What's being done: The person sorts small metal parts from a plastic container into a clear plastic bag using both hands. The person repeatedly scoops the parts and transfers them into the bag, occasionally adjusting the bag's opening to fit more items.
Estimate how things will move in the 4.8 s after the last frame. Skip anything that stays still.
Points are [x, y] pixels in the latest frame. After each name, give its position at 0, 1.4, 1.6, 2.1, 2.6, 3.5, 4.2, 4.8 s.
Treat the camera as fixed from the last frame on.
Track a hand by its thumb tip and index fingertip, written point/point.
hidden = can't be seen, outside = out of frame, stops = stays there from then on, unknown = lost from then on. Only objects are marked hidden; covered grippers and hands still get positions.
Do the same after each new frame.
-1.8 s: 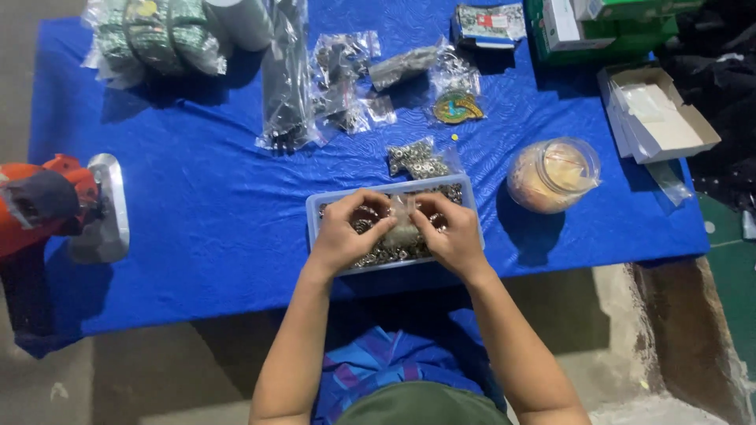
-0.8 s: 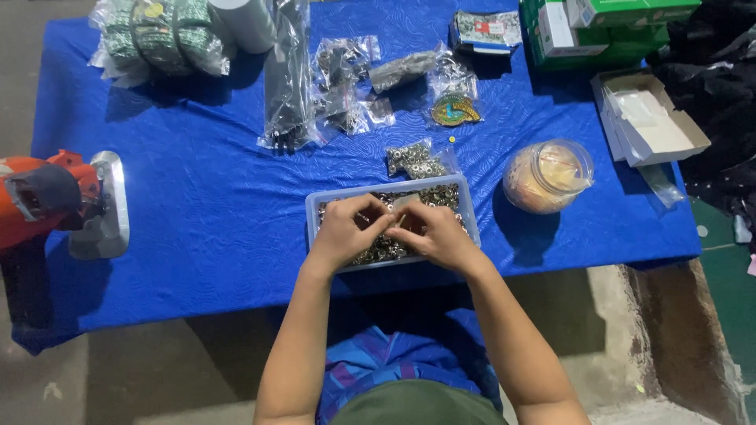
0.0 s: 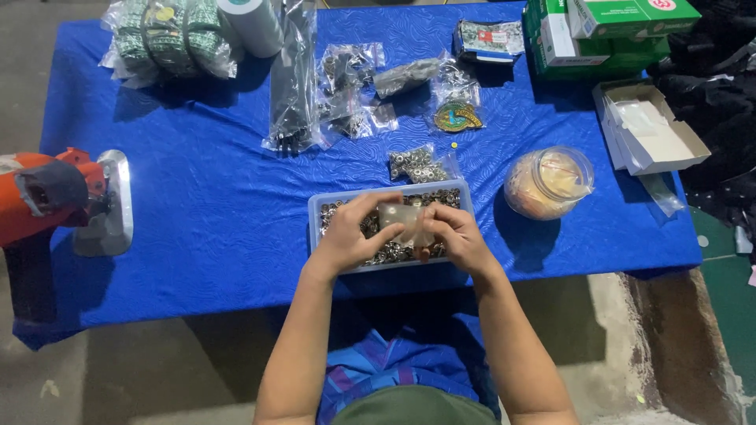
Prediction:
small clear plastic bag: [403, 222] [413, 227] [414, 225] [406, 231] [404, 231] [409, 223] [401, 214] [380, 210]
left hand: [406, 228]/[402, 199] [429, 246]/[426, 199] [420, 237]/[422, 190] [421, 251]/[420, 211] [418, 246]/[421, 207] [419, 237]/[422, 198] [415, 228]/[411, 199] [395, 219]/[395, 193]
right hand: [422, 218]/[424, 237] [438, 222]/[415, 224] [437, 224]/[416, 223] [418, 232]/[412, 228] [427, 229]/[413, 221] [423, 223]/[414, 212] [433, 204]/[429, 202] [404, 233]/[401, 223]

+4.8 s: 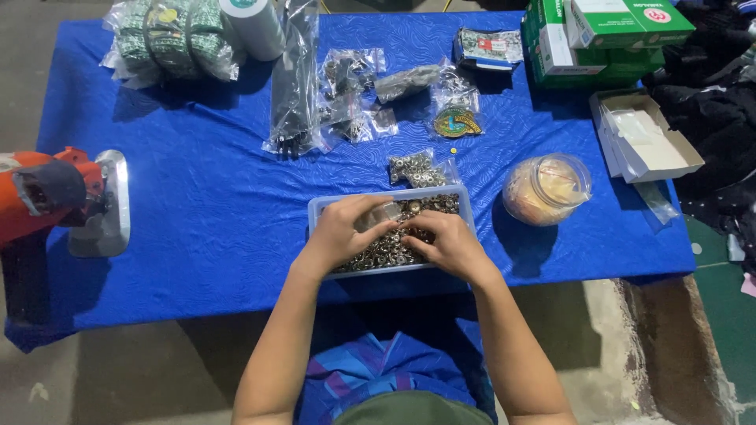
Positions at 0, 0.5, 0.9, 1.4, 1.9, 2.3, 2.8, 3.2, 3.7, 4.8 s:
left hand: [395, 225]/[395, 199] [400, 230]/[395, 211] [398, 229]/[392, 212] [399, 232]/[392, 215] [399, 231]/[391, 215] [398, 228]/[390, 212] stops
right hand: [404, 239]/[401, 229] [410, 227]/[405, 214] stops

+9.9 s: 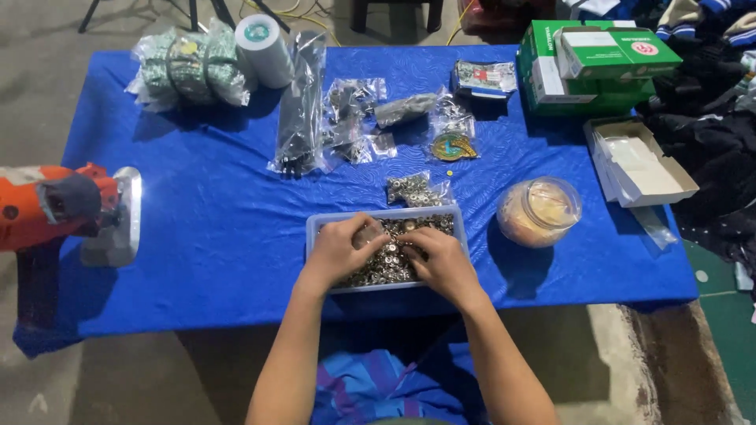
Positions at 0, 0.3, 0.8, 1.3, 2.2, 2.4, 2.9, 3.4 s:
small clear plastic bag: [369, 234] [370, 235] [374, 243] stops
left hand: [389, 243]/[377, 234] [389, 245]/[379, 234] [389, 253]/[379, 237] [385, 256]/[386, 234] stops
right hand: [405, 250]/[397, 241] [412, 246]/[396, 236] [426, 252]/[420, 238] [432, 241]/[413, 233] [411, 238]/[403, 235] [411, 242]/[404, 236] [406, 243]/[403, 240] [413, 243]/[405, 236]

